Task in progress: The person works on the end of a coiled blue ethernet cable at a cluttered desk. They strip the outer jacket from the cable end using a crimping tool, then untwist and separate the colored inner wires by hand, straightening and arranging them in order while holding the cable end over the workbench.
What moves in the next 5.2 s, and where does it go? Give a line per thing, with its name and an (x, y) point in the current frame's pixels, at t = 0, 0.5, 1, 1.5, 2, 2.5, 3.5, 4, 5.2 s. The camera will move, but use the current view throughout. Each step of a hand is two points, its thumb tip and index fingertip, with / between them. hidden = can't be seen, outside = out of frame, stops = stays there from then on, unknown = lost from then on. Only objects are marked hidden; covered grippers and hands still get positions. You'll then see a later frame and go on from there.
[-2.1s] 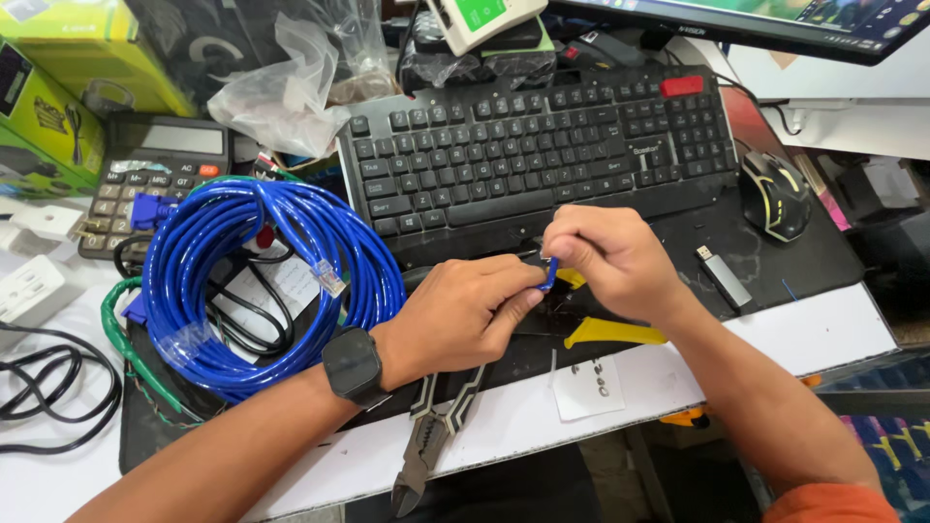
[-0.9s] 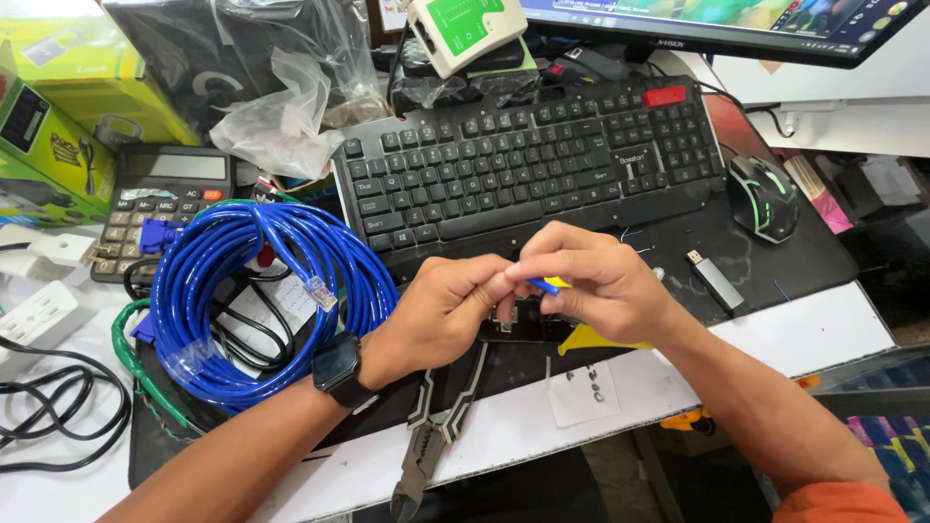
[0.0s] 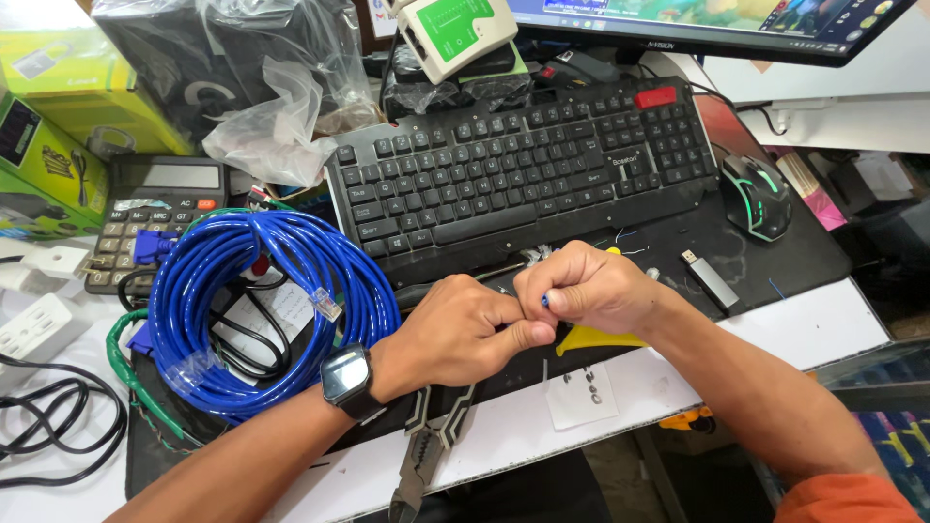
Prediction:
blue ethernet cable end: (532, 311) (531, 330) (528, 290) (533, 290) (534, 318) (540, 275) (520, 249) (522, 288) (500, 264)
short piece of blue cable jacket: (546, 301) (547, 320) (554, 265) (548, 260) (567, 303) (571, 257) hidden hidden hidden
left hand: (549, 334)/(520, 344) (556, 351)/(525, 358) (526, 295)/(521, 318) (528, 303)/(525, 307) (560, 329)/(532, 340) (548, 281)/(513, 322) (516, 267)/(524, 212) (535, 299)/(543, 274) (489, 240)/(478, 240)
right hand: (556, 299)/(547, 324) (555, 326)/(563, 343) (557, 275)/(544, 284) (558, 257)/(542, 276) (577, 304)/(562, 325) (581, 255)/(566, 276) (567, 252)/(557, 221) (549, 260)/(532, 238) (529, 301)/(516, 279)

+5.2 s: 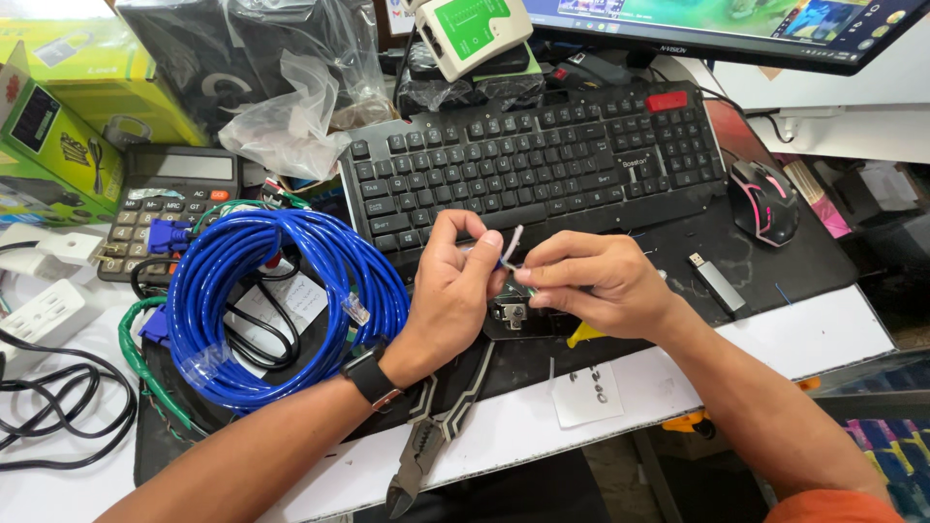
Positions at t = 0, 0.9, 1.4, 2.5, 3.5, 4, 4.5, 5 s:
blue ethernet cable end: (507, 263) (532, 282) (536, 285) (543, 291) (533, 281) (537, 286) (523, 288) (502, 271)
left hand: (496, 238)/(485, 239) (525, 273)/(525, 243) (531, 281)/(524, 242) (538, 288)/(572, 275) (525, 277)/(522, 240) (531, 281)/(562, 246) (510, 276)/(528, 253) (527, 273)/(524, 273)
right hand: (535, 300)/(523, 277) (551, 278)/(535, 268) (548, 287)/(554, 278) (553, 286)/(549, 279) (562, 268)/(550, 261) (564, 282)/(555, 268) (534, 280)/(536, 282) (568, 355)/(553, 277)

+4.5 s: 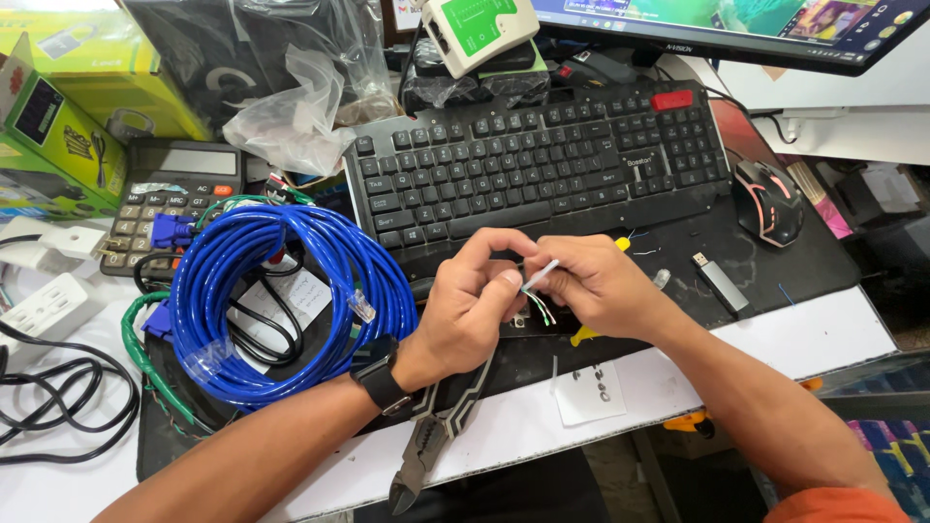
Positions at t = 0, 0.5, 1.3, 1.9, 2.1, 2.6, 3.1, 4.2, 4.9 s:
blue ethernet cable end: (526, 286) (505, 269) (496, 264) (537, 288) hidden hidden hidden (493, 282) (504, 263)
yellow-handled crimping tool: (562, 318) (568, 303) (585, 227) (596, 230) (554, 277) (537, 321) (519, 320) (568, 266) (546, 346)
left hand: (513, 274)/(532, 251) (530, 272)/(527, 271) (517, 276)/(510, 262) (547, 310)/(548, 280) (523, 292)/(540, 275) (525, 321)/(517, 299) (522, 326)/(514, 313) (515, 278)/(502, 285) (499, 264)/(503, 259)
right hand: (537, 278)/(538, 281) (570, 353)/(555, 275) (604, 278)/(610, 199) (591, 306)/(599, 194) (581, 325)/(569, 226) (571, 333)/(553, 247) (564, 328)/(547, 255) (591, 332)/(571, 231) (608, 381)/(542, 297)

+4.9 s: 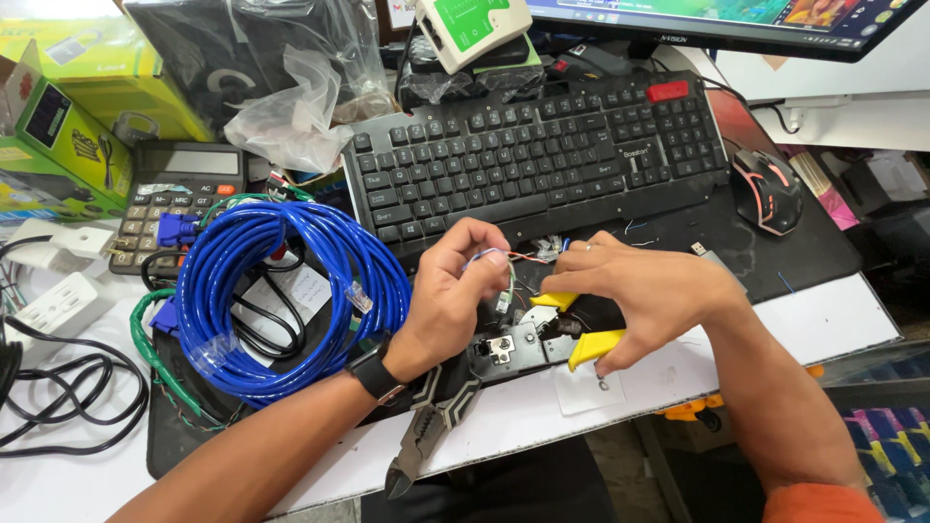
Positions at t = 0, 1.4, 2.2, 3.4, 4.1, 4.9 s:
left hand: (498, 257)/(502, 253) (521, 273)/(515, 267) (514, 270)/(512, 264) (496, 261)/(497, 258) (505, 276)/(506, 273) (502, 276)/(504, 273)
right hand: (609, 373)/(543, 290) (547, 248)/(539, 256) (546, 271)/(539, 273) (541, 253)/(522, 248) (557, 269)/(519, 258) (556, 270)/(525, 267)

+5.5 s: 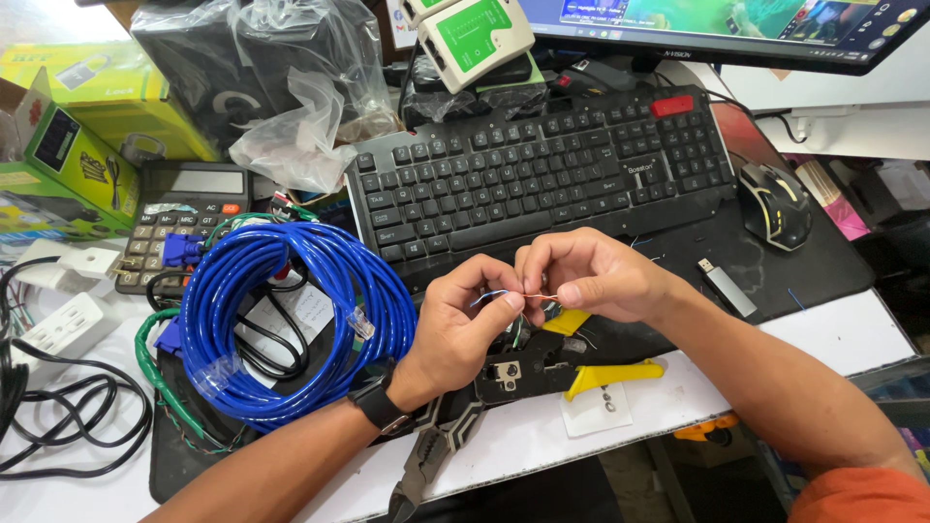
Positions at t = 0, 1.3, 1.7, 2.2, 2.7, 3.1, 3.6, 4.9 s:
blue ethernet cable end: (519, 295) (511, 275) (517, 286) (523, 290) (525, 288) (509, 269) (512, 276) (510, 278)
left hand: (517, 299)/(522, 293) (504, 278)/(506, 273) (515, 294)/(515, 287) (537, 296)/(528, 291) (525, 298)/(528, 288) (505, 271)/(509, 262) (510, 274)/(521, 268) (522, 282)/(524, 269)
right hand: (566, 298)/(537, 291) (539, 296)/(527, 274) (535, 276)/(526, 279) (554, 286)/(552, 289) (547, 264)/(545, 268) (544, 301)/(528, 294) (511, 316)/(520, 291) (522, 292)/(529, 279)

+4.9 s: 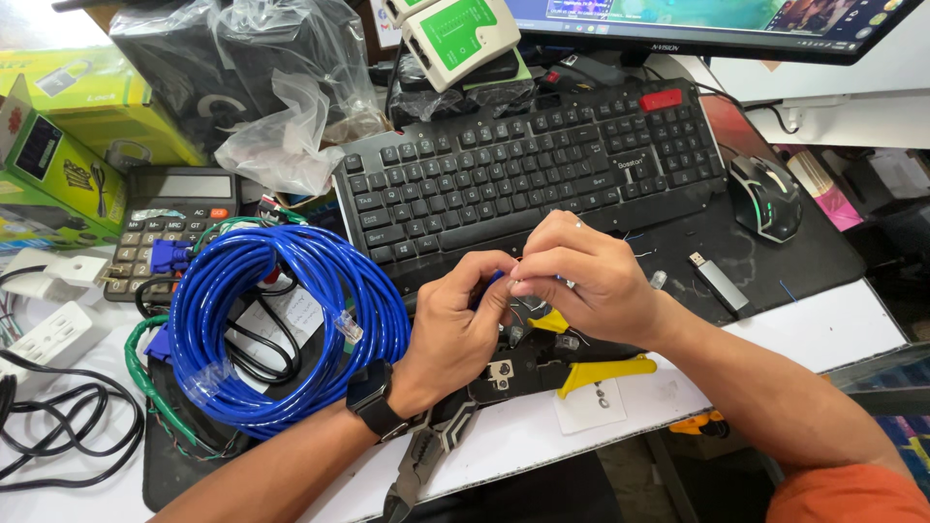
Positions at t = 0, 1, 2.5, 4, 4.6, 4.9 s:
blue ethernet cable end: (503, 276) (502, 268) (504, 269) (517, 287) stops
left hand: (515, 279)/(516, 267) (498, 270)/(500, 252) (501, 272)/(506, 258) (517, 287)/(517, 279) (524, 291)/(520, 277) (526, 293)/(522, 279)
right hand: (514, 290)/(521, 277) (522, 302)/(515, 274) (525, 311)/(519, 289) (543, 290)/(540, 290) (556, 302)/(553, 299) (555, 303)/(554, 301)

